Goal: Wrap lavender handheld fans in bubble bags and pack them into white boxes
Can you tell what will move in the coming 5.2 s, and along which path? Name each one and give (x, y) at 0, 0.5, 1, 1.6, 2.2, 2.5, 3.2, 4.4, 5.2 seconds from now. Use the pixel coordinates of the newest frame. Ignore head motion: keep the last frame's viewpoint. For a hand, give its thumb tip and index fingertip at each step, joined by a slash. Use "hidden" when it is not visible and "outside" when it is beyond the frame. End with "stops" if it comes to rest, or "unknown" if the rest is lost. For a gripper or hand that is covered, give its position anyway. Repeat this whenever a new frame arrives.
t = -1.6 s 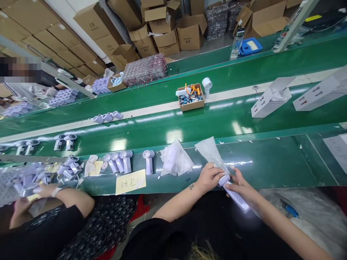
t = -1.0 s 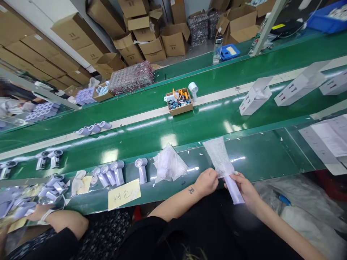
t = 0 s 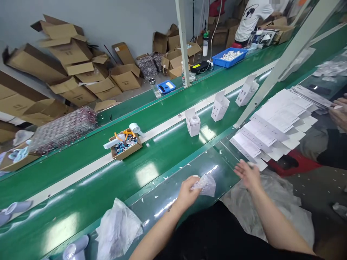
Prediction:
lavender handheld fan: (205, 186) (183, 183) (177, 190) (188, 191) hidden hidden hidden hidden hidden
lavender handheld fan: (76, 252) (76, 252) (76, 252) (76, 252) outside (83, 247) (147, 215) (181, 239) (191, 240)
bubble bag: (205, 186) (181, 182) (176, 189) (187, 191) hidden hidden hidden hidden hidden
bubble bag: hidden hidden hidden hidden (118, 235) (118, 235) (135, 218) (163, 209) (165, 210)
bubble-wrapped lavender fan: (112, 231) (112, 231) (112, 231) (112, 231) (112, 231) (112, 231) (90, 248) (89, 257) (89, 257)
white box: (247, 150) (219, 164) (197, 177) (198, 177) (198, 115) stops
left hand: (204, 185)/(204, 183) (171, 182)/(170, 177) (168, 193)/(167, 188) (199, 216)/(194, 198) outside outside/(92, 259) (92, 252)/(91, 248) (159, 213)/(157, 202) (164, 213)/(165, 205)
right hand: (236, 160)/(243, 163) (215, 183)/(219, 177) (186, 200)/(186, 192) (192, 199)/(189, 190) unknown

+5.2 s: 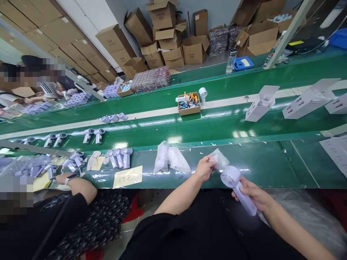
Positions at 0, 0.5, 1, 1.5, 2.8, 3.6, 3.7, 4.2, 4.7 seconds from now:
lavender handheld fan: (239, 189) (229, 196) (226, 188) (226, 187) outside outside outside outside outside
bubble bag: (219, 160) (223, 170) (220, 162) (213, 156) (293, 168) (294, 153) (289, 149) (301, 147) (303, 146)
white box: hidden hidden hidden hidden outside outside (328, 158) (287, 155) (273, 152)
left hand: (218, 161)/(216, 158) (221, 162)/(218, 171) (213, 164)/(214, 167) (213, 175)/(213, 174) (292, 180)/(292, 167) (287, 147)/(276, 145) (284, 146)/(273, 142) (282, 144)/(281, 139) (287, 150)/(293, 144)
right hand: (238, 187)/(231, 176) (227, 194)/(229, 170) (225, 184)/(221, 174) (224, 178)/(225, 171) (303, 173)/(300, 173) outside (318, 168)/(329, 175) (284, 163)/(288, 151) (284, 163)/(291, 151)

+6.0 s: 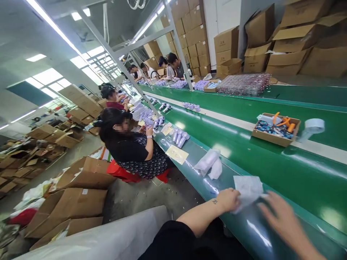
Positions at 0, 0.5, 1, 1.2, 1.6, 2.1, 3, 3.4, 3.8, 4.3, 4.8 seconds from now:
lavender handheld fan: (184, 139) (183, 137) (252, 191) (240, 183) (285, 230) (286, 239) (265, 244) (265, 248) (250, 227) (271, 257) outside
bubble bag: (248, 191) (225, 172) (227, 170) (231, 172) (245, 177) (259, 186) (267, 195) (265, 193) (263, 209) outside outside
left hand: (239, 199)/(239, 195) (185, 141)/(183, 140) (225, 180)/(227, 181) (227, 184)/(228, 183) (227, 180)/(226, 177) (245, 180)/(240, 178) (254, 206)/(258, 209) (250, 212)/(254, 216) (240, 199)/(240, 199) (264, 240)/(264, 242) outside
right hand: (246, 208)/(246, 199) (235, 190)/(237, 188) (241, 178)/(246, 181) (233, 180)/(247, 181) (272, 212)/(281, 220) (286, 229)/(284, 223) (262, 230)/(262, 221) (256, 224)/(264, 211) (252, 219)/(262, 225) outside outside

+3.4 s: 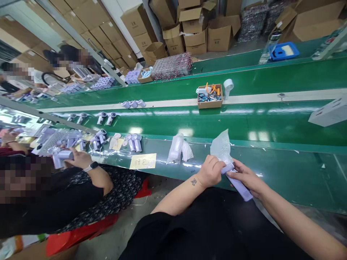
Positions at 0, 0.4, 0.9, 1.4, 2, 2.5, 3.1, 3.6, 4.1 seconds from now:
lavender handheld fan: (237, 183) (224, 178) (245, 186) (297, 192) (289, 155) (286, 156) (279, 162) hidden hidden
lavender handheld fan: hidden hidden hidden hidden (172, 147) (172, 147) (172, 147) (172, 147) (164, 151)
bubble bag: (222, 148) (229, 159) (244, 180) (284, 189) (272, 153) (272, 153) (269, 161) hidden hidden
white box: hidden hidden outside outside (298, 162) (266, 159) (272, 158) (286, 117) (286, 117)
left hand: (220, 168)/(224, 168) (212, 162)/(212, 162) (235, 178)/(236, 179) (292, 184)/(281, 174) (265, 134)/(256, 136) (263, 143)/(256, 142) (278, 172)/(273, 161) (182, 149)/(183, 150) (167, 157)/(167, 157)
right hand: (227, 172)/(228, 159) (224, 171)/(230, 170) (255, 185)/(257, 190) (327, 186)/(328, 188) (291, 177)/(299, 176) (260, 173)/(260, 168) (267, 171)/(268, 163) unknown

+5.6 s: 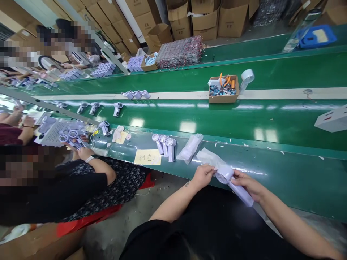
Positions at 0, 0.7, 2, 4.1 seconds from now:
lavender handheld fan: (234, 184) hidden (312, 165) hidden
bubble bag: (210, 160) (246, 162) (312, 161) hidden
white box: hidden hidden outside (272, 109)
white box: hidden hidden outside (231, 150)
left hand: (216, 169)/(218, 174) (249, 183)/(250, 183) (314, 147)/(298, 144) (197, 143)/(192, 134)

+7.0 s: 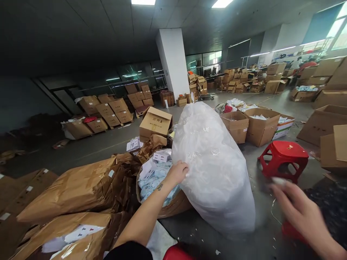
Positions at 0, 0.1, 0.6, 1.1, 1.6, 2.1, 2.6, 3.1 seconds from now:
large white plastic sack: (213, 166) (212, 164) (216, 156) (217, 148) (215, 152) (218, 148) (216, 148) (215, 155)
left hand: (188, 166)/(188, 168) (192, 161)/(192, 162) (201, 161)/(200, 155) (195, 160)/(195, 160) (206, 163)/(206, 156) (200, 152)/(199, 153) (200, 152)/(202, 152) (204, 163)/(202, 164)
right hand: (260, 179)/(259, 175) (240, 168)/(241, 161) (224, 164)/(219, 165) (205, 170)/(202, 162) (213, 170)/(208, 173) (216, 174)/(212, 178) (208, 176)/(203, 178) (204, 180)/(202, 181)

